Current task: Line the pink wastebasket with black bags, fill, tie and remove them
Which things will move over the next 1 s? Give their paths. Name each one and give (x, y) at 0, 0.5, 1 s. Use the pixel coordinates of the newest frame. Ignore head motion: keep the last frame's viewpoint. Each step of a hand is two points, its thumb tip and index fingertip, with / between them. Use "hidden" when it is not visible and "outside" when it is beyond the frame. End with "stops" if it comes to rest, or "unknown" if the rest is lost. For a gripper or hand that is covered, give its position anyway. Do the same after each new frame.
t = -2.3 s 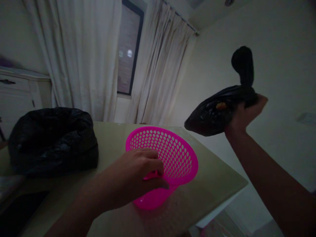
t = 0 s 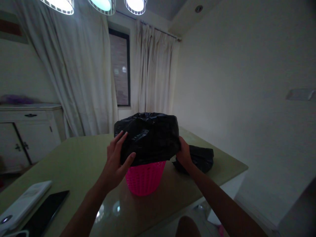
wide open black trash bag: (147, 138) (146, 150) (144, 161)
left hand: (132, 152)/(126, 133) (122, 179)/(130, 175) (115, 181)/(118, 176)
right hand: (175, 144)/(172, 137) (165, 157)/(163, 152) (165, 170)/(161, 162)

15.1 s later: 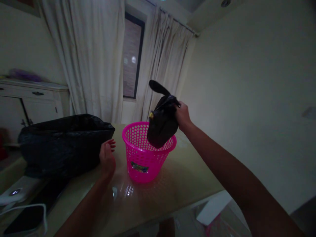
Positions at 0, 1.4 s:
left hand: (109, 142)/(115, 141) (144, 121)/(141, 119)

